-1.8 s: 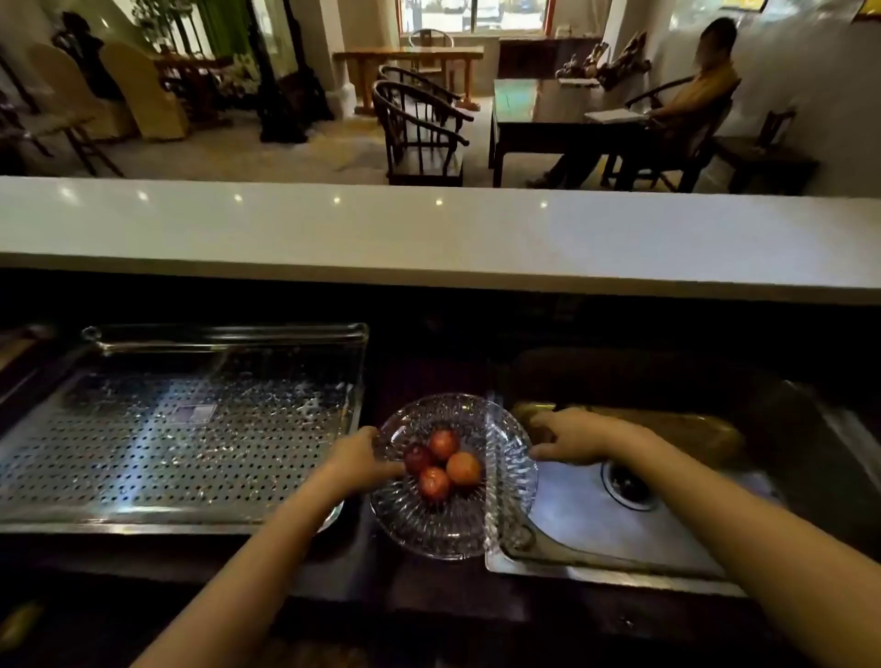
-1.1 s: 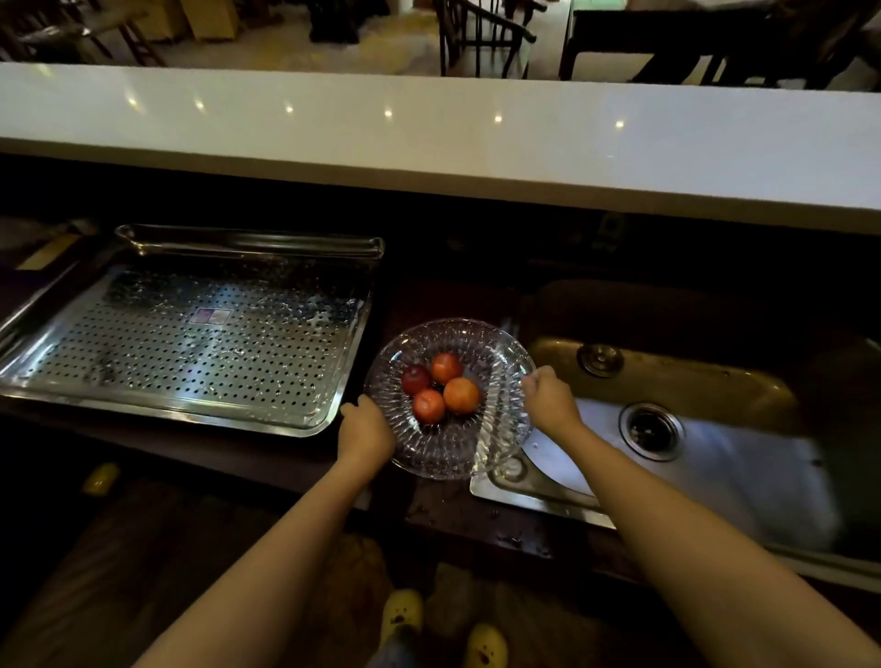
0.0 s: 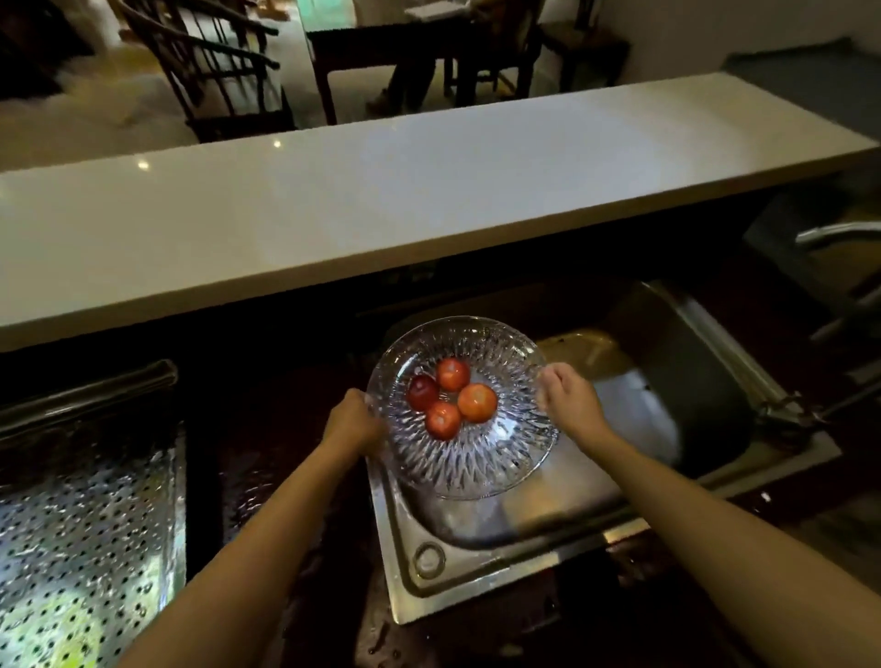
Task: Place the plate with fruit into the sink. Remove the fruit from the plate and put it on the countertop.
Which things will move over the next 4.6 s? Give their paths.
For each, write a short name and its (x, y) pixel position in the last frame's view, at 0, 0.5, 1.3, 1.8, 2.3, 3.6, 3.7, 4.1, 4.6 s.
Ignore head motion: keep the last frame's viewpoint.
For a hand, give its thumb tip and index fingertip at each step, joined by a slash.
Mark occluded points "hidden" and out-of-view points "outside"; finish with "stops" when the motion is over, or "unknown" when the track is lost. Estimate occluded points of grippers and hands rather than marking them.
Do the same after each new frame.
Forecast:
clear patterned glass plate: (463, 406) (516, 419) (529, 431) stops
red plum: (442, 420) (504, 429) (523, 441) (526, 436) (526, 434) (504, 203) (503, 200) (500, 198) (496, 196)
orange-red plum: (476, 402) (530, 417) (542, 430) (544, 426) (544, 426) (543, 188) stops
dark purple plum: (421, 391) (486, 406) (504, 422) stops
red plum: (453, 373) (510, 392) (524, 408) stops
left hand: (389, 422)/(371, 407) (455, 430)/(445, 425) (479, 440)/(467, 434) (524, 450)/(501, 424) (537, 443)/(516, 420) (527, 209)/(499, 179) (525, 204)/(495, 178) (524, 196)/(489, 179) (516, 195)/(484, 178)
right hand: (546, 370)/(538, 382) (585, 390)/(586, 403) (585, 404)/(591, 406) (568, 416)/(555, 397) (543, 441)/(540, 413) (529, 206)/(540, 171) (528, 202)/(541, 170) stops

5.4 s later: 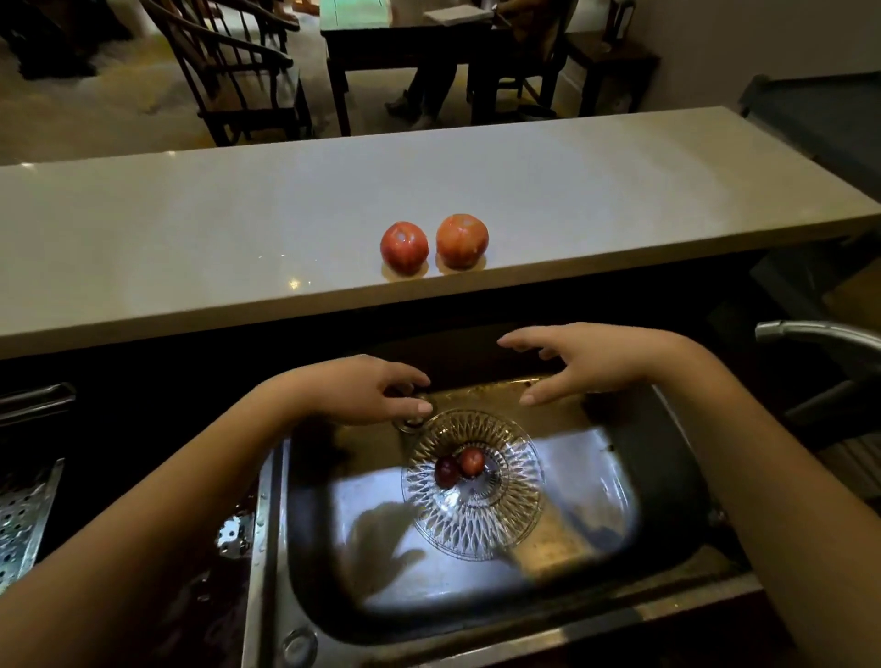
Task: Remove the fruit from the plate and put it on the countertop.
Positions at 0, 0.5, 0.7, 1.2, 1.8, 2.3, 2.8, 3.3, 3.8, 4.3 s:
dark purple plum: (446, 471) (446, 471) (446, 471) (448, 472) (459, 453) (486, 358) (525, 214) (516, 227) (520, 228) (511, 227)
red plum: (471, 461) (471, 461) (471, 461) (473, 461) (491, 443) (539, 345) (573, 211) (565, 223) stops
left hand: (435, 407)/(436, 376) (439, 488)/(438, 456) (436, 503)/(438, 468) (449, 494)/(447, 453) (465, 475)/(466, 436) (498, 395)/(508, 333) (550, 227)/(526, 189) (537, 235)/(510, 215) (548, 232)/(522, 198) (521, 374)/(521, 336)
right hand: (515, 400)/(492, 333) (506, 487)/(496, 445) (495, 496)/(490, 455) (473, 481)/(474, 442) (489, 465)/(485, 427) (532, 379)/(522, 325) (555, 232)/(571, 189) (549, 236)/(569, 213) (549, 242)/(576, 202) (568, 363)/(570, 318)

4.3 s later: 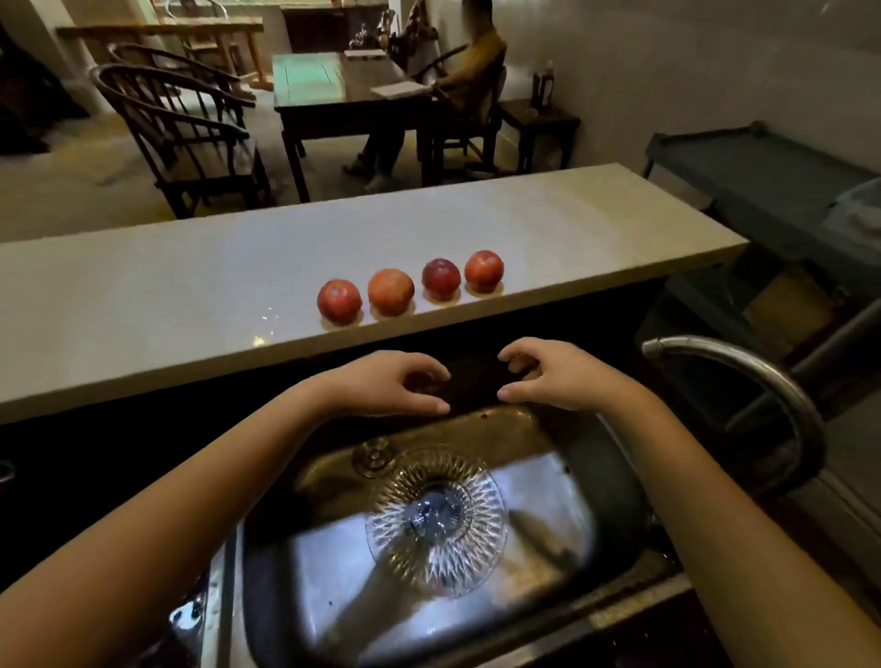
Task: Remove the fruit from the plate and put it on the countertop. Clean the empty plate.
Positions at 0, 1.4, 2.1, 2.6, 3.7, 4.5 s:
clear patterned glass plate: (436, 519) (449, 496) (506, 450) (533, 431) (545, 433) (561, 430)
metal faucet handle: (673, 532) (673, 532) (656, 529) (658, 514) hidden hidden
left hand: (450, 408)/(452, 374) (383, 492)/(387, 494) (420, 446)/(429, 444) (444, 429)/(454, 431) (456, 424)/(464, 427) (617, 433)/(609, 390)
right hand: (493, 394)/(495, 354) (516, 499)/(517, 500) (659, 503)/(648, 494) (666, 501)/(651, 495) (676, 459)/(669, 456) (654, 420)/(623, 437)

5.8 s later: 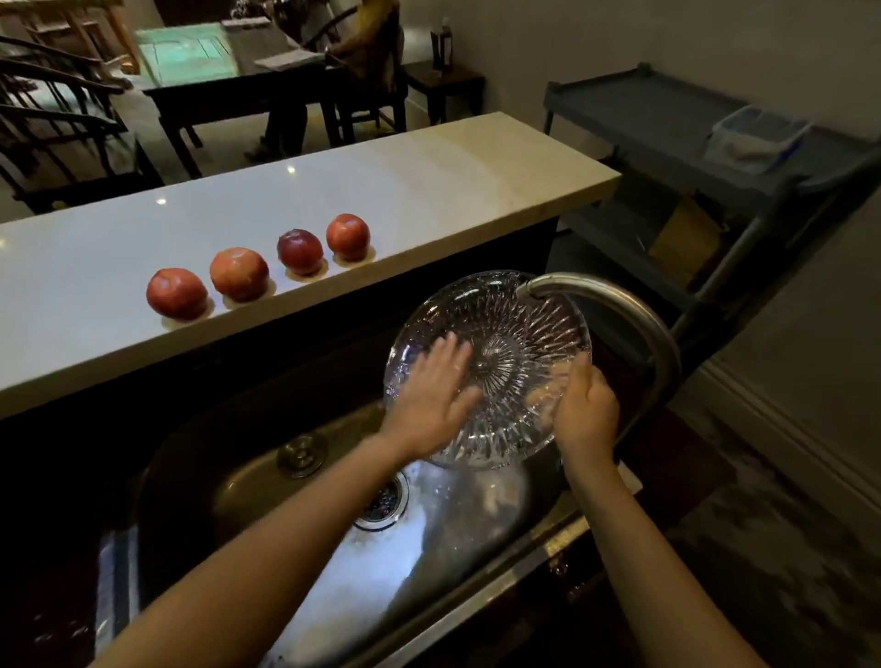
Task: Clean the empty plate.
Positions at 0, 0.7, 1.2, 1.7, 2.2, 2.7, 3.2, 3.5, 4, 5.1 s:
clear patterned glass plate: (487, 368) (488, 375) (450, 391) (460, 380) (440, 360) (430, 375) (437, 380) (437, 385) (461, 380) (462, 380)
left hand: (475, 387)/(466, 341) (405, 344)/(404, 366) (373, 365)/(393, 361) (374, 378)/(393, 371) (358, 372)/(373, 361) (353, 399)/(368, 388) (459, 381)/(441, 347) (495, 351)/(490, 317) (503, 413)/(493, 366) (407, 332)/(385, 310)
right hand: (583, 353)/(551, 369) (589, 349)/(551, 369) (478, 368)/(501, 327) (435, 421)/(433, 370) (416, 460)/(412, 407) (498, 368)/(507, 317) (512, 358)/(527, 326) (523, 356)/(528, 328) (537, 347)/(542, 319) (555, 339)/(549, 316)

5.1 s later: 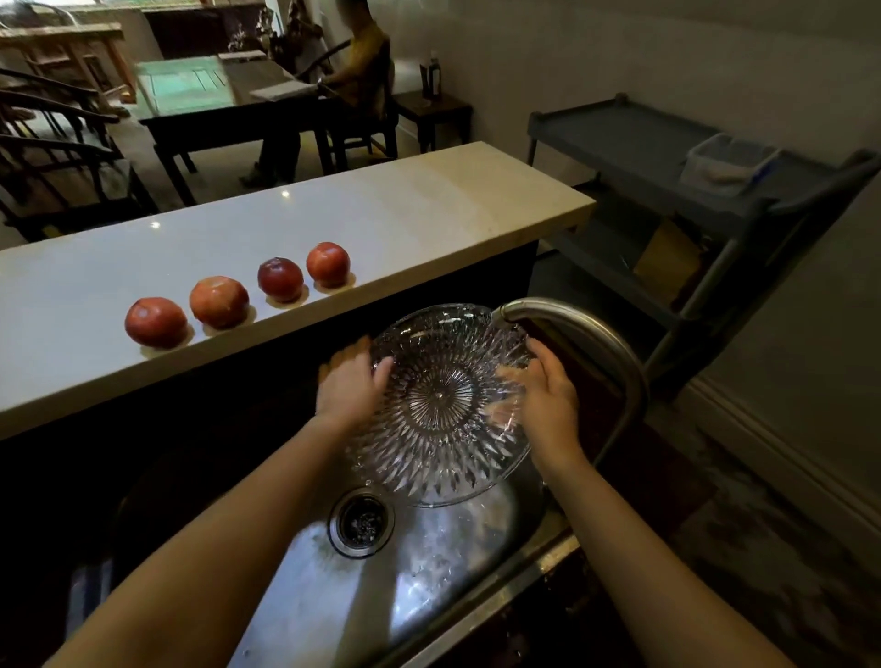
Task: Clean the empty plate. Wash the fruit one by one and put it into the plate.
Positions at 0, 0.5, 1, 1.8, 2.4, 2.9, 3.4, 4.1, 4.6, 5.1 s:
clear patterned glass plate: (440, 404) (428, 413) (402, 451) (312, 566) (329, 560) (336, 556) stops
red plum: (328, 264) (328, 264) (328, 264) (328, 264) (328, 264) (328, 264) (328, 264) (338, 262) (392, 292) (487, 387)
left hand: (390, 356)/(368, 334) (354, 397)/(368, 381) (329, 410)/(341, 408) (224, 581)/(222, 592) (259, 612)/(263, 594) (273, 580)/(273, 576) (338, 381)/(328, 353) (352, 269)/(335, 236) (408, 316)/(403, 263) (498, 412)/(498, 366)
right hand: (533, 362)/(527, 338) (502, 368)/(480, 378) (454, 439)/(454, 453) (386, 523)/(381, 535) (406, 510)/(401, 507) (406, 511)/(405, 495) (376, 349)/(382, 327) (368, 340)/(371, 254) (401, 295)/(388, 263) (505, 377)/(485, 368)

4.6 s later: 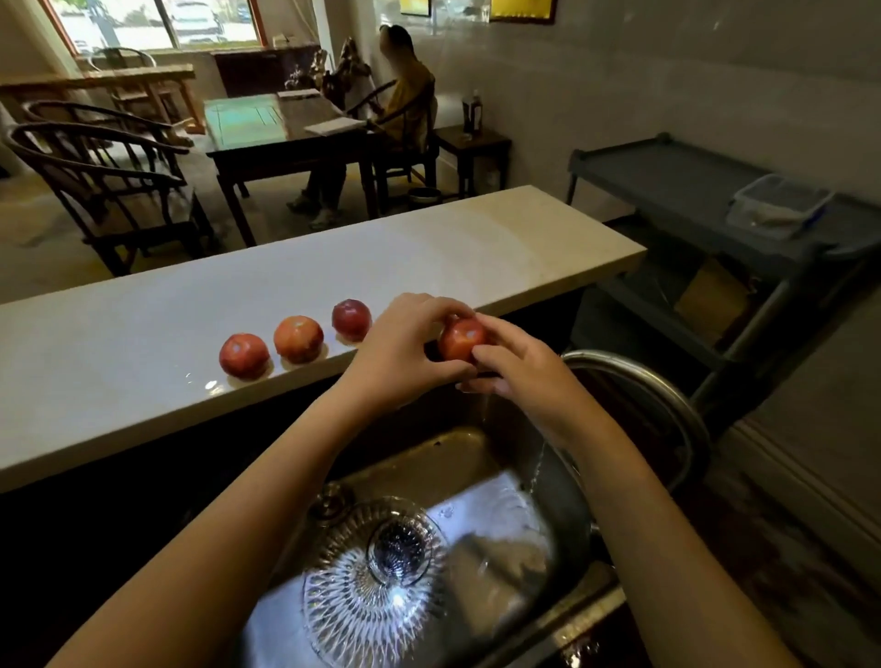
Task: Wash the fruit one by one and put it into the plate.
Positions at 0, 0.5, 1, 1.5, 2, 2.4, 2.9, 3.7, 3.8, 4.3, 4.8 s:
red plum: (463, 340) (539, 430) (541, 423) (537, 411) (544, 408) (550, 406) (557, 404) (555, 417) (555, 416) (545, 418) (558, 407)
left hand: (476, 363)/(472, 314) (550, 456)/(551, 409) (549, 440)/(547, 399) (546, 419)/(544, 385) (558, 385)/(561, 395) (566, 381)/(573, 391) (575, 404)/(564, 388) (569, 432)/(555, 380) (569, 433)/(556, 386) (555, 426)/(553, 386) (551, 381)/(557, 386)
right hand: (470, 344)/(459, 313) (558, 420)/(536, 410) (554, 401)/(537, 400) (557, 399)/(535, 388) (563, 389)/(544, 389) (564, 381)/(539, 387) (569, 391)/(540, 390) (562, 391)/(543, 388) (567, 392)/(548, 399) (545, 394)/(536, 393) (566, 377)/(539, 378)

